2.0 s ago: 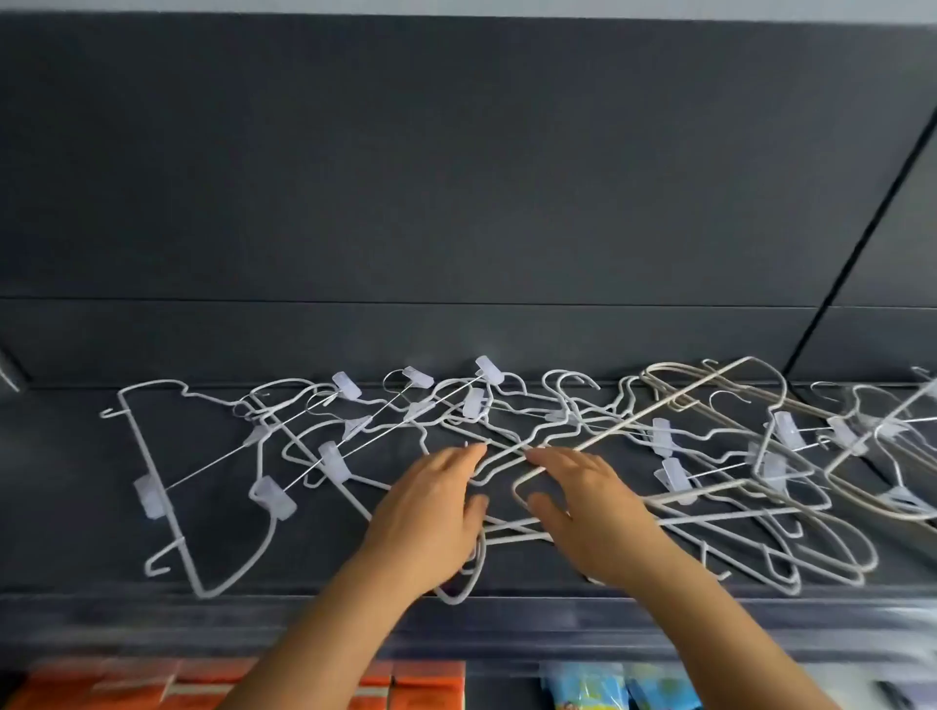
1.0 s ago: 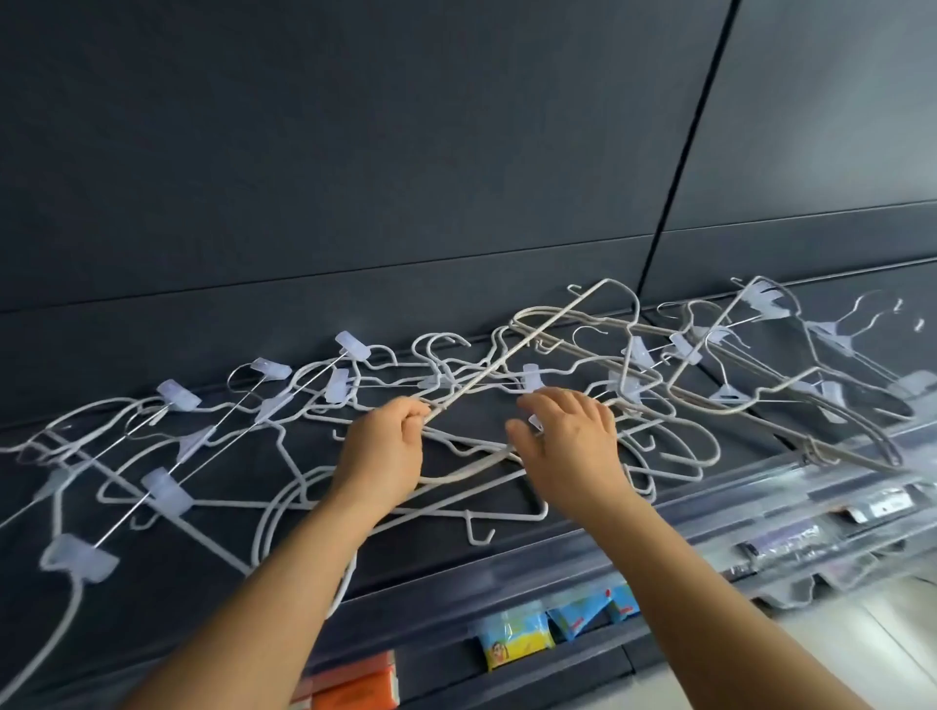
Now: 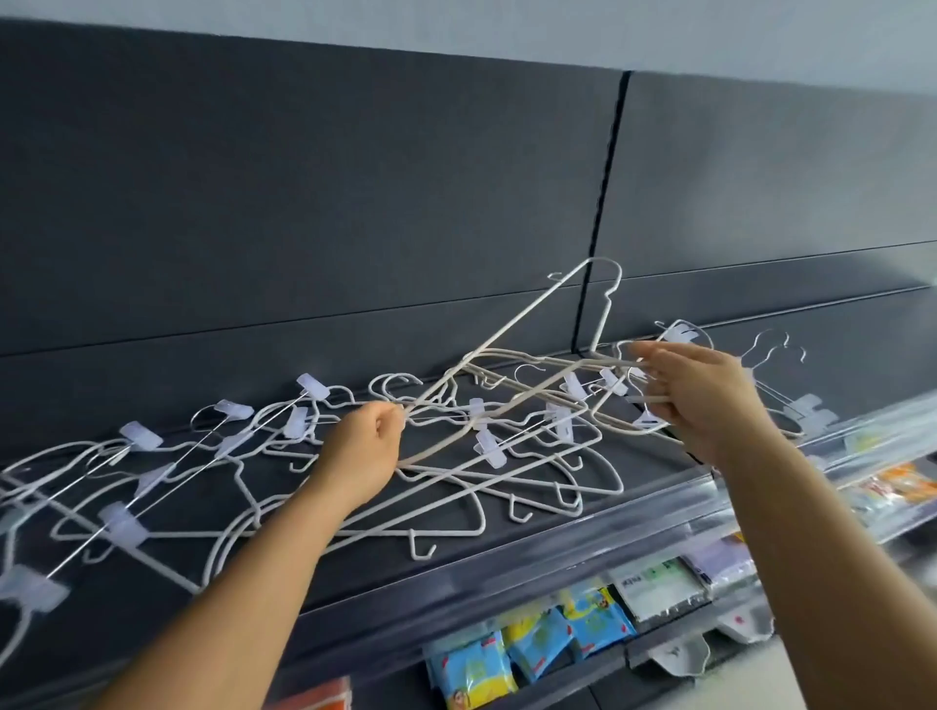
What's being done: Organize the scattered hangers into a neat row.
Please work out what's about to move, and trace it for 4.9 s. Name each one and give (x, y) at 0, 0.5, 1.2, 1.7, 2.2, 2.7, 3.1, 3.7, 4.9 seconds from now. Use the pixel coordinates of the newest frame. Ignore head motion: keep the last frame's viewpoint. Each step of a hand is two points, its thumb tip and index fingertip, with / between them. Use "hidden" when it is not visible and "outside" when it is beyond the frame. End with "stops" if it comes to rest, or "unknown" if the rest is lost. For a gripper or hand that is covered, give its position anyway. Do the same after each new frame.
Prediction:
beige hanger: (512, 373) (506, 322) (349, 378) (297, 398) (317, 448) (344, 454) (272, 498) (276, 496) outside
pair of white hangers: (410, 476) (410, 476) (410, 476) (410, 476) (420, 454) (421, 454) (429, 436) (459, 394) (179, 480)
left hand: (403, 406)/(408, 419) (518, 343)/(508, 314) (318, 319)/(338, 330) (277, 269)/(313, 277) (279, 266)/(300, 308) (251, 274)/(287, 310) (199, 262)/(204, 330) (189, 258)/(227, 334) outside/(81, 249)
right hand: (652, 363)/(628, 355) (602, 295)/(591, 293) (422, 342)/(411, 363) (418, 372)/(408, 381) (444, 419)/(441, 414) (448, 404)/(457, 415) (442, 388)/(450, 400) (485, 341)/(493, 357) (193, 359)/(166, 381)

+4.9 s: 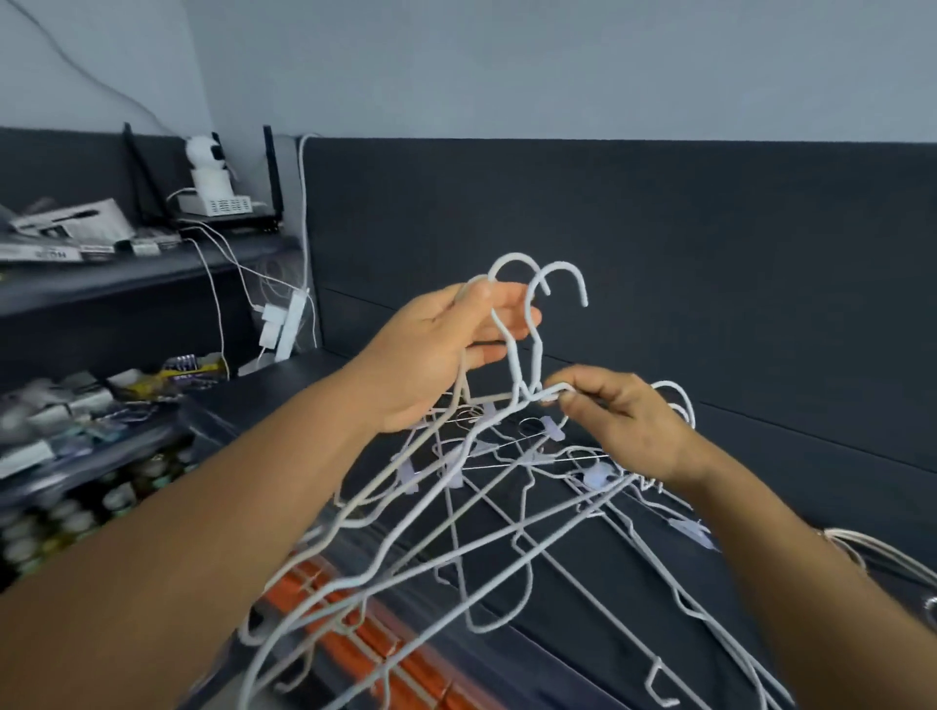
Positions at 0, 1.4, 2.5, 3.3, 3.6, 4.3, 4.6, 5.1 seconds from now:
beige hanger: (403, 476) (260, 385) (288, 387) (197, 360) (210, 381) (252, 417) (249, 420) (241, 424)
pair of white hangers: (505, 468) (335, 363) (341, 390) (315, 395) (279, 380) (264, 418) (266, 419) (253, 425)
left hand: (488, 286)/(536, 299) (330, 262)/(344, 268) (301, 231)/(320, 247) (239, 228)/(226, 233) (243, 236)/(268, 251) (299, 287)/(300, 293) (299, 292)/(300, 298) (290, 301)/(293, 307)
right hand: (556, 391)/(533, 397) (350, 304)/(339, 302) (348, 318)/(353, 312) (322, 321)/(324, 320) (290, 316)/(285, 309) (336, 382)/(345, 375) (395, 444)/(414, 435) (396, 428)/(385, 434)

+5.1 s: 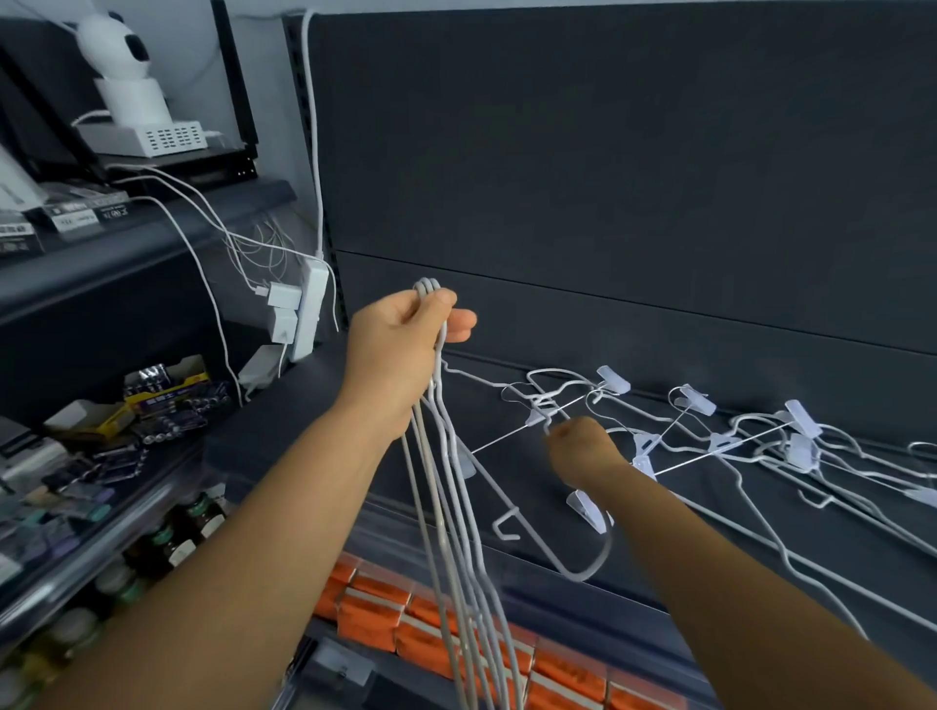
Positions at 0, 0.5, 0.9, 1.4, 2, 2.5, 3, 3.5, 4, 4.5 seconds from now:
beige hanger: (432, 505) (395, 500) (384, 470) (366, 447) (333, 487) (351, 482) (342, 445) (317, 431) (386, 433) (405, 440)
pair of white hangers: (458, 505) (417, 499) (404, 469) (388, 446) (362, 485) (377, 482) (369, 445) (342, 438) (409, 441) (428, 449)
white hanger: (527, 454) (533, 436) (531, 431) (522, 418) (499, 429) (487, 353) (593, 306) (687, 283) (525, 426) (480, 444)
left hand: (448, 293)/(463, 302) (411, 294)/(428, 302) (359, 266)/(383, 276) (374, 244)/(392, 246) (346, 286)/(361, 291) (362, 289)/(377, 296) (366, 259)/(388, 270) (366, 246)/(394, 268) (442, 235)/(470, 257) (497, 232)/(521, 269)
right hand: (553, 437)/(548, 449) (569, 447)/(557, 432) (564, 426)/(560, 436) (563, 418)/(561, 430) (537, 419)/(531, 420) (552, 396)/(526, 390) (647, 301)/(626, 313) (787, 228)/(794, 291) (590, 308)/(642, 346) (548, 330)/(590, 373)

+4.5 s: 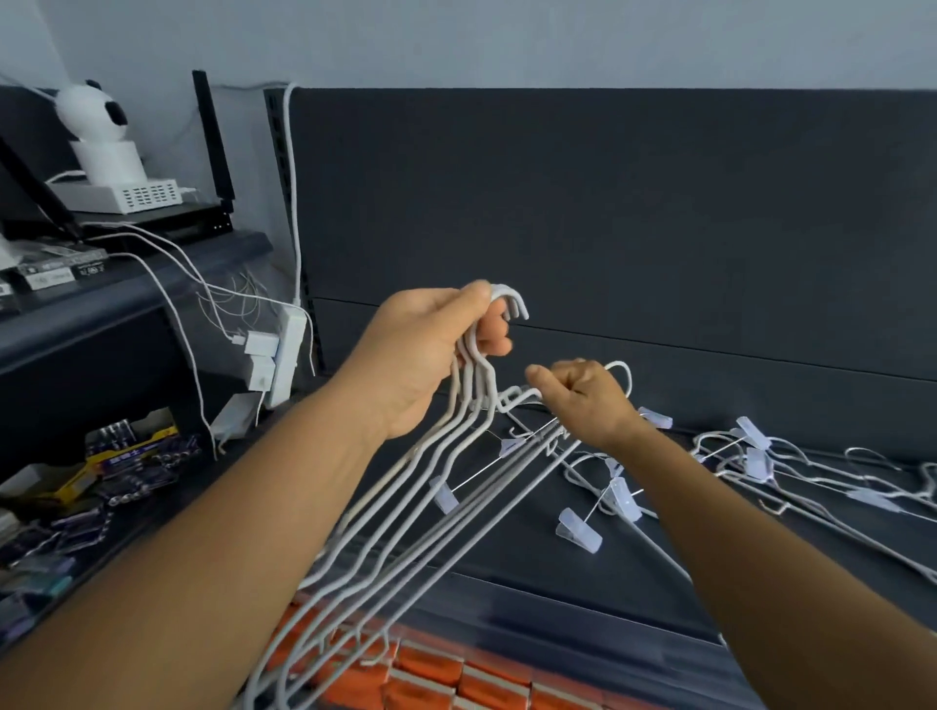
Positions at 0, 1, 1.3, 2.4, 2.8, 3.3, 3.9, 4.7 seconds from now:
beige hanger: (410, 476) (635, 544) (647, 557) (548, 506) (550, 529) (643, 540) (820, 584) outside
pair of white hangers: (432, 483) (656, 546) (666, 556) (566, 507) (569, 530) (658, 543) (841, 587) outside
white hanger: (476, 476) (673, 547) (681, 555) (580, 508) (584, 531) (674, 546) (859, 589) outside
white hanger: (659, 527) (710, 536) (728, 538) (670, 515) (670, 515) (698, 538) (836, 510) (909, 495)
wire hanger with clips: (693, 463) (693, 463) (693, 463) (676, 427) (611, 443) (636, 444) stops
left hand: (485, 284)/(508, 315) (648, 324)/(678, 341) (647, 325)/(679, 340) (559, 312)/(584, 327) (573, 328)/(600, 346) (676, 310)/(711, 335) (851, 321)/(895, 348) outside
right hand: (528, 366)/(569, 404) (740, 536)/(730, 536) (755, 533)/(742, 537) (658, 446)/(643, 439) (587, 465)/(579, 457) (736, 535)/(740, 533) (929, 501)/outside outside

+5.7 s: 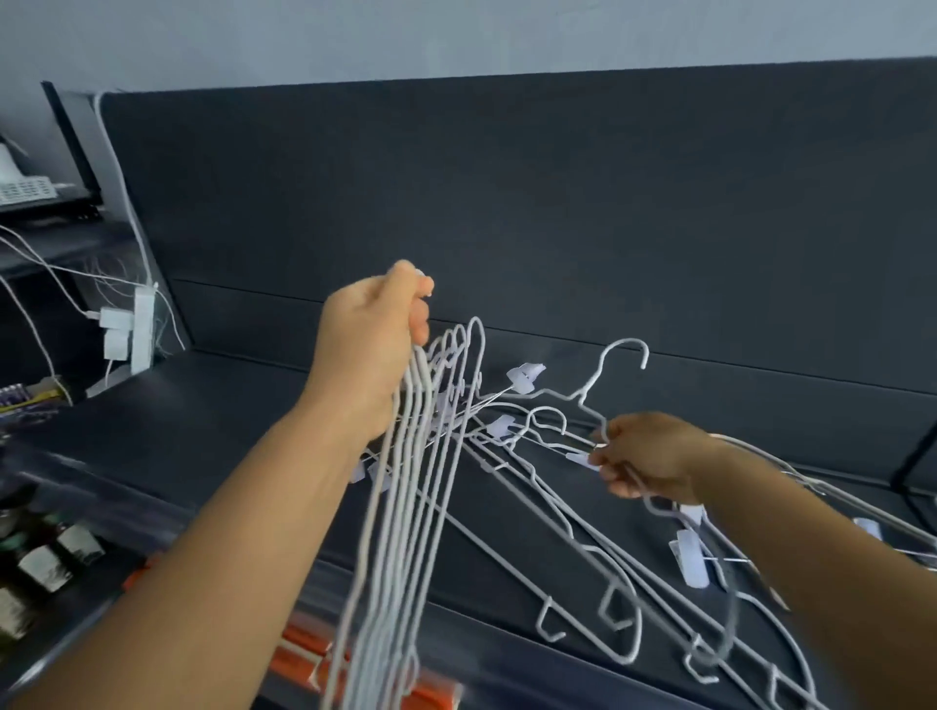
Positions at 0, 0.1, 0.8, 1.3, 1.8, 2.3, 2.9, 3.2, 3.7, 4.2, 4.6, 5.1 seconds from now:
beige hanger: (381, 476) (345, 478) (499, 494) (588, 475) (555, 455) (522, 437) (480, 440) (470, 439) (451, 447) (473, 502) (430, 500) (372, 464)
pair of white hangers: (403, 476) (366, 478) (499, 494) (588, 475) (555, 455) (522, 437) (480, 440) (470, 439) (451, 447) (480, 502) (441, 501) (394, 463)
white hanger: (417, 476) (385, 478) (503, 495) (588, 475) (555, 455) (522, 437) (480, 440) (470, 439) (455, 447) (488, 502) (448, 501) (405, 463)
white hanger: (586, 468) (592, 462) (596, 456) (596, 456) (596, 456) (596, 456) (596, 456) (596, 456) (596, 456) (596, 456) (585, 457) (615, 403)
wire hanger with clips: (365, 432) (365, 432) (365, 432) (365, 432) (365, 432) (350, 433) (216, 431) stops
wire hanger with clips: hidden hidden hidden hidden (443, 422) (401, 385) (323, 416) (305, 424) stops
wire hanger with clips: (454, 417) (454, 417) hidden hidden (463, 427) (426, 387) (340, 417) (335, 422) (335, 422) (335, 422) (335, 422) hidden
left hand: (410, 265)/(440, 289) (382, 264)/(415, 296) (478, 260)/(499, 270) (460, 332)/(479, 325) (440, 439)/(441, 409) (396, 395)/(410, 361) (311, 430)/(323, 395) (320, 430)/(309, 393) (457, 367)/(461, 392) (467, 408)/(488, 415) (453, 404)/(464, 404) (412, 363)/(430, 374)
right hand: (602, 454)/(592, 447) (618, 448)/(609, 445) (444, 450)/(461, 435) (585, 423)/(592, 446) (568, 428)/(561, 440) (537, 404)/(524, 405) (492, 407)/(478, 403) (480, 406)/(466, 402) (448, 415)/(443, 424) (478, 457)/(467, 454) (597, 426)/(593, 432) (658, 351)/(637, 349)

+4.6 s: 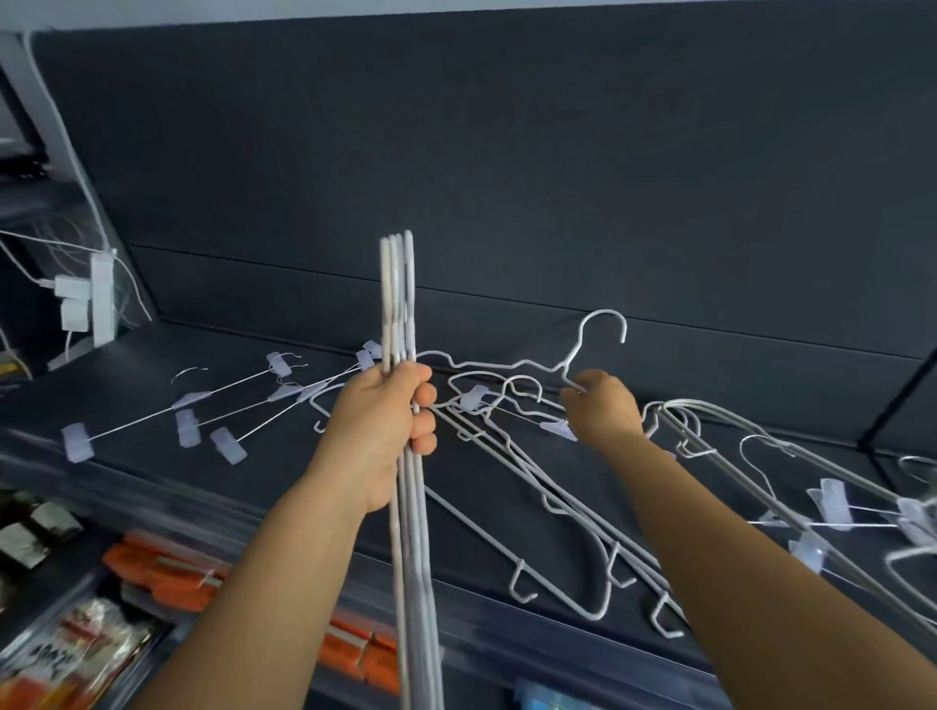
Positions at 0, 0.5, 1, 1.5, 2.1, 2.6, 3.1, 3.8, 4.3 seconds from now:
beige hanger: (398, 468) (334, 432) (283, 432) (345, 465) (289, 457) (262, 461) (199, 443) (262, 446) (324, 458)
pair of white hangers: (410, 468) (358, 431) (309, 430) (365, 463) (312, 456) (279, 459) (228, 440) (285, 444) (348, 457)
white hanger: (417, 468) (370, 431) (326, 429) (377, 462) (324, 455) (296, 458) (247, 438) (303, 442) (361, 456)
white hanger: (564, 425) (594, 369) (545, 403) (418, 462) (357, 453) (328, 450) (287, 424) (335, 434) (388, 454)
white hanger: (490, 476) (490, 476) (490, 476) (490, 476) (491, 469) (501, 434) (519, 421) (492, 429) (455, 451)
wire hanger with clips: (558, 429) (558, 429) (558, 429) (558, 429) (558, 429) (577, 413) (588, 418) (567, 393) (516, 396)
left hand: (423, 370)/(434, 370) (376, 327)/(394, 338) (354, 318)/(369, 337) (416, 352)/(429, 364) (356, 348)/(362, 356) (320, 343)/(333, 353) (269, 318)/(278, 323) (350, 334)/(342, 351) (423, 388)/(420, 387)
right hand: (574, 392)/(570, 398) (636, 314)/(615, 313) (600, 303)/(585, 314) (430, 337)/(436, 336) (528, 449)/(525, 436) (545, 418)/(533, 411) (565, 394)/(569, 409) (561, 340)/(598, 387) (504, 356)/(519, 389)

